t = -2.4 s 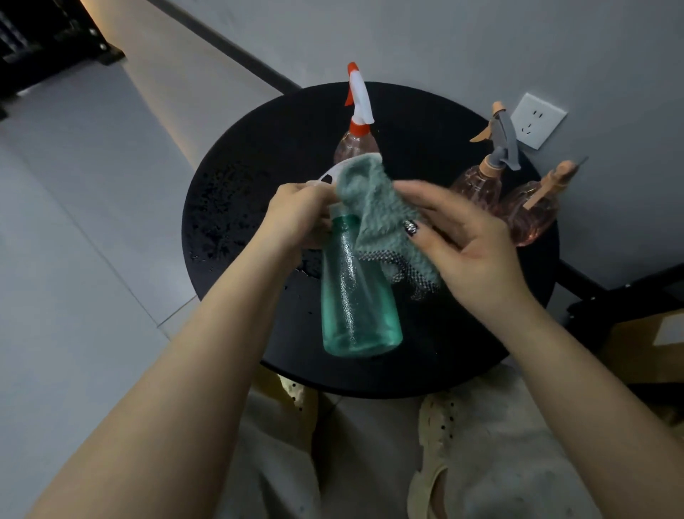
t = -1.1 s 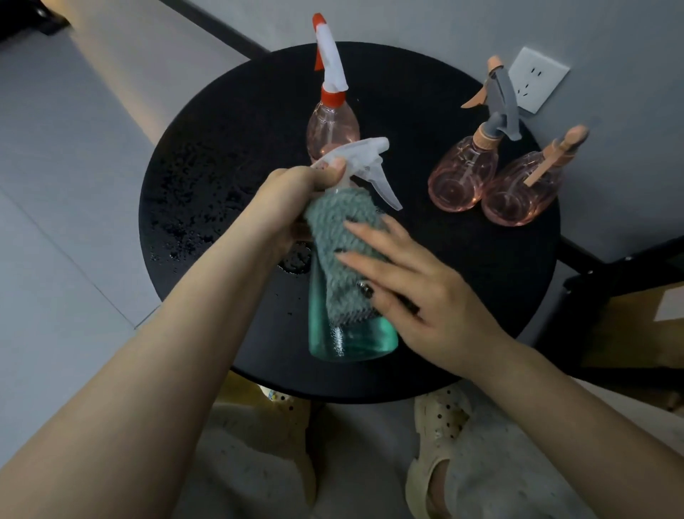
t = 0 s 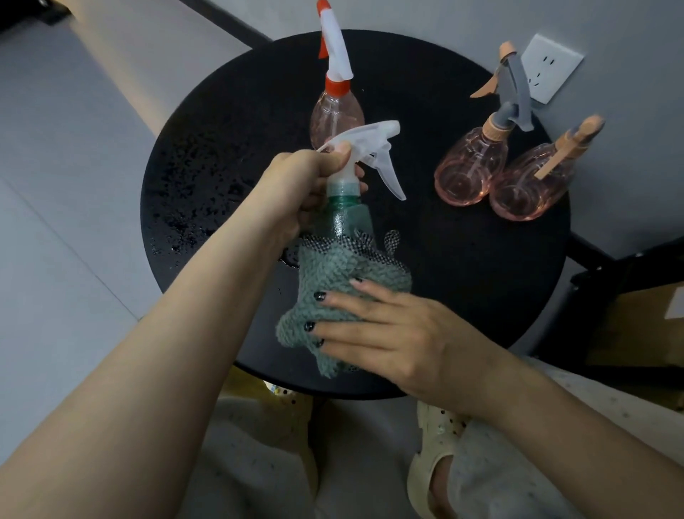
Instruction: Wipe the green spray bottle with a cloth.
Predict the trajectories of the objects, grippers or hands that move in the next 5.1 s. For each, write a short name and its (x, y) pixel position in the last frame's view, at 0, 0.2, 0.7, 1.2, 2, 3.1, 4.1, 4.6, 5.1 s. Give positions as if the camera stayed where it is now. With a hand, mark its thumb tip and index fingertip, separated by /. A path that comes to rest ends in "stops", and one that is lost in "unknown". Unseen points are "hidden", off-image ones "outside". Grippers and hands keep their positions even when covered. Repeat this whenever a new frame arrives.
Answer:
green spray bottle: (347, 241) (355, 259) (345, 242) (357, 269) (355, 261) (338, 230) (342, 228) (352, 250) (346, 244)
green knitted cloth: (340, 297) (350, 267) (342, 271) (362, 239) (362, 244) (374, 261) (351, 253) (374, 226) (348, 267)
left hand: (349, 153)/(362, 175) (363, 159)/(373, 181) (346, 148)/(364, 173) (372, 163)/(373, 182) (365, 160)/(372, 181) (330, 133)/(354, 168) (377, 156)/(363, 181) (379, 166)/(379, 189) (378, 170)/(375, 190)
right hand: (351, 335)/(325, 332) (380, 289)/(341, 278) (361, 302)/(329, 294) (389, 263)/(358, 229) (380, 270)/(358, 223) (378, 266)/(374, 220) (367, 291)/(335, 264) (395, 252)/(375, 204) (362, 302)/(332, 282)

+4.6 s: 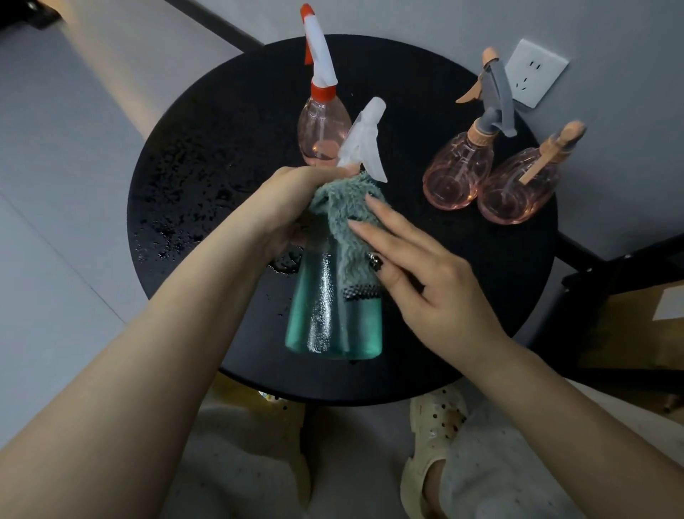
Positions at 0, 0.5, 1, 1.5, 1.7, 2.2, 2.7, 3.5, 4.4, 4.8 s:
green spray bottle: (337, 257) (330, 251) (330, 249) (338, 259) (334, 256) (335, 251) (330, 245) (331, 240) (333, 240) (341, 246)
green knitted cloth: (356, 233) (329, 275) (336, 262) (351, 242) (346, 250) (335, 281) (327, 287) (325, 306) (327, 303) (353, 258)
left hand: (362, 172)/(362, 195) (360, 176)/(359, 197) (355, 174)/(353, 195) (368, 178)/(360, 197) (358, 175)/(357, 194) (363, 176)/(356, 197) (353, 173)/(348, 193) (349, 168)/(348, 193) (347, 169)/(350, 191) (347, 161)/(352, 188)
right hand: (377, 260)/(356, 211) (343, 311)/(314, 290) (344, 301)/(317, 280) (376, 269)/(347, 239) (363, 281)/(333, 252) (346, 298)/(326, 274) (337, 317)/(312, 296) (335, 327)/(309, 313) (333, 323)/(313, 312) (359, 263)/(346, 215)

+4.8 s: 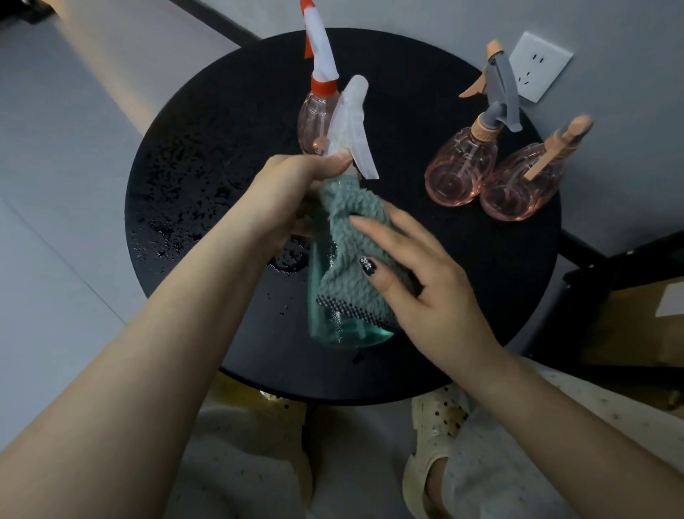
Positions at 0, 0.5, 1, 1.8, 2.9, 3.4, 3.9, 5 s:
green spray bottle: (344, 244) (344, 217) (342, 231) (343, 235) (343, 233) (335, 226) (342, 223) (348, 229)
green knitted cloth: (357, 257) (399, 307) (338, 263) (334, 278) (351, 249) (332, 274) (373, 237) (372, 234)
left hand: (349, 157)/(355, 185) (360, 133)/(362, 151) (358, 156)/(350, 171) (364, 160)/(366, 178) (362, 152)/(361, 175) (354, 145)/(355, 163) (358, 138)/(365, 166) (362, 145)/(355, 171)
right hand: (363, 262)/(349, 213) (386, 245)/(350, 246) (344, 299)/(318, 272) (344, 311)/(314, 293) (370, 269)/(342, 240) (341, 320)/(316, 308) (373, 249)/(378, 184) (373, 260)/(355, 211)

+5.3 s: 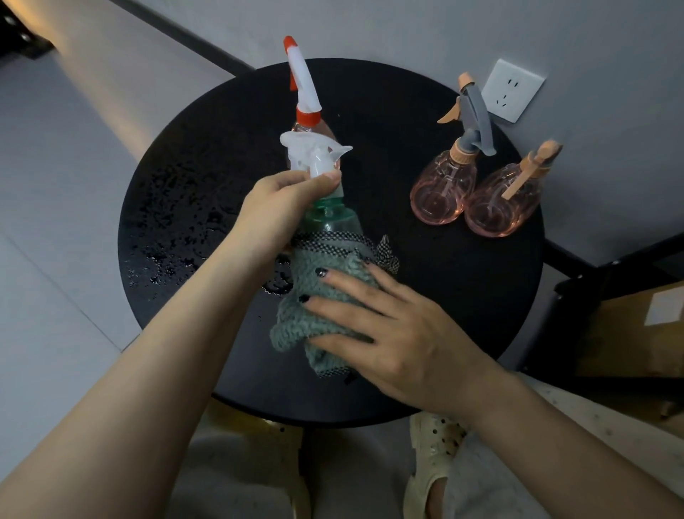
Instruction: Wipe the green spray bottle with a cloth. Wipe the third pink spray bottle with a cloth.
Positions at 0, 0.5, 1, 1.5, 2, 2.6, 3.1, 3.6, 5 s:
green spray bottle: (332, 246) (336, 253) (342, 261) (381, 221) (476, 210) (492, 227) (476, 228) stops
green knitted cloth: (329, 300) (335, 275) (354, 262) (408, 226) (509, 239) (511, 262) (486, 282) (373, 221) (405, 242)
pink spray bottle with red and white trigger: (310, 125) (310, 125) (310, 125) (310, 125) (310, 125) (310, 125) (310, 125) (310, 125) (331, 306)
left hand: (341, 172)/(340, 198) (345, 175)/(333, 197) (342, 173)/(342, 197) (394, 152)/(355, 186) (508, 177)/(483, 188) (512, 208)/(511, 212) (469, 210)/(453, 191) (312, 125)/(282, 100) (310, 185)/(322, 215)
right hand: (338, 336)/(318, 327) (344, 317)/(322, 291) (372, 276)/(350, 235) (421, 232)/(405, 189) (520, 235)/(511, 198) (524, 249)/(519, 215) (497, 270)/(486, 239) (387, 206)/(378, 177) (414, 227)/(421, 167)

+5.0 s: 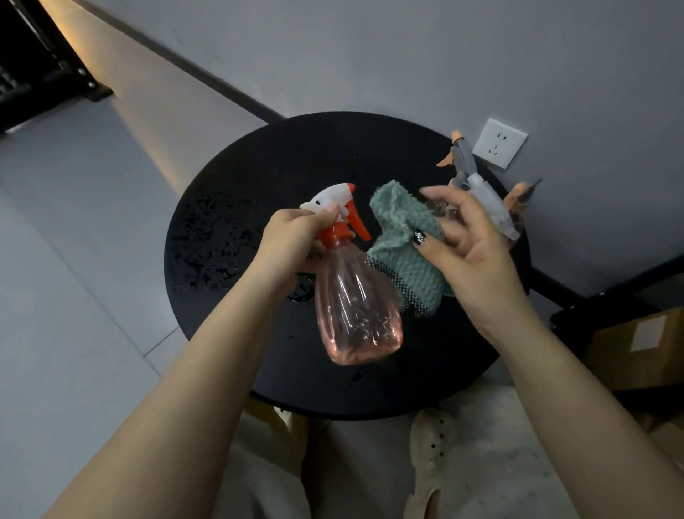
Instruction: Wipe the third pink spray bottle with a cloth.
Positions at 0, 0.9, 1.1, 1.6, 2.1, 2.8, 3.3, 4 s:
green knitted cloth: (406, 246) (361, 296) (355, 297) (337, 316) (333, 316) (349, 299) (343, 303) (333, 337)
pink spray bottle with red and white trigger: (352, 287) (349, 321) (348, 318) (343, 309) (332, 299) (340, 308) (342, 305) (336, 300)
left hand: (336, 206)/(344, 230) (351, 235)/(351, 260) (349, 233)/(353, 256) (345, 229)/(350, 251) (334, 223)/(343, 243) (348, 227)/(356, 244) (348, 223)/(354, 243) (341, 218)/(349, 238)
right hand: (413, 236)/(418, 194) (366, 299)/(351, 266) (363, 307)/(349, 275) (353, 334)/(332, 316) (352, 337)/(328, 320) (361, 314)/(341, 286) (354, 323)/(336, 301) (344, 352)/(326, 345)

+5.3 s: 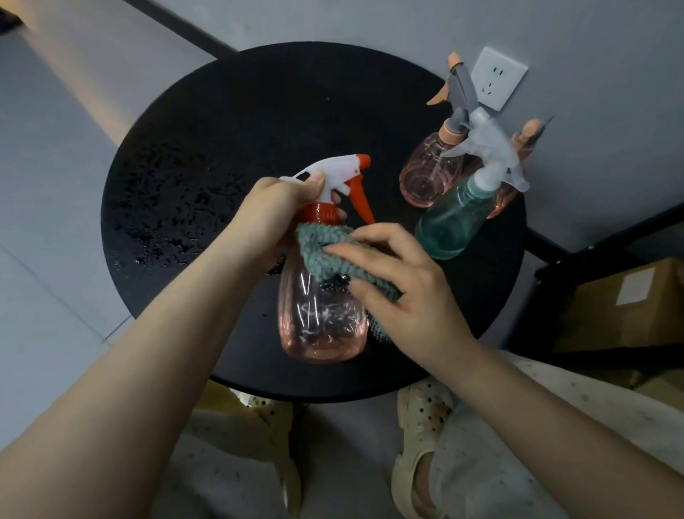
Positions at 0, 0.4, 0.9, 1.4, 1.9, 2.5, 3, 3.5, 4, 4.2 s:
green knitted cloth: (342, 264) (317, 298) (339, 271) (360, 266) (366, 318) (316, 263) (346, 242) (308, 281) (309, 276) (307, 291)
pink spray bottle with red and white trigger: (322, 280) (304, 265) (304, 264) (316, 276) (321, 227) (307, 248) (329, 272) (310, 254) stops
left hand: (324, 174)/(341, 201) (304, 160)/(323, 188) (298, 159)/(319, 185) (318, 167)/(335, 196) (308, 136)/(315, 166) (329, 167)/(325, 192) (344, 185)/(343, 207) (336, 173)/(335, 197) (324, 175)/(323, 197) (323, 173)/(326, 198)
right hand: (350, 274)/(330, 239) (336, 307)/(311, 293) (345, 283)/(325, 250) (348, 260)/(337, 221) (364, 249)/(329, 262) (332, 298)/(308, 271) (351, 253)/(335, 221) (322, 315)/(298, 296) (327, 317)/(300, 296) (324, 330)/(298, 314)

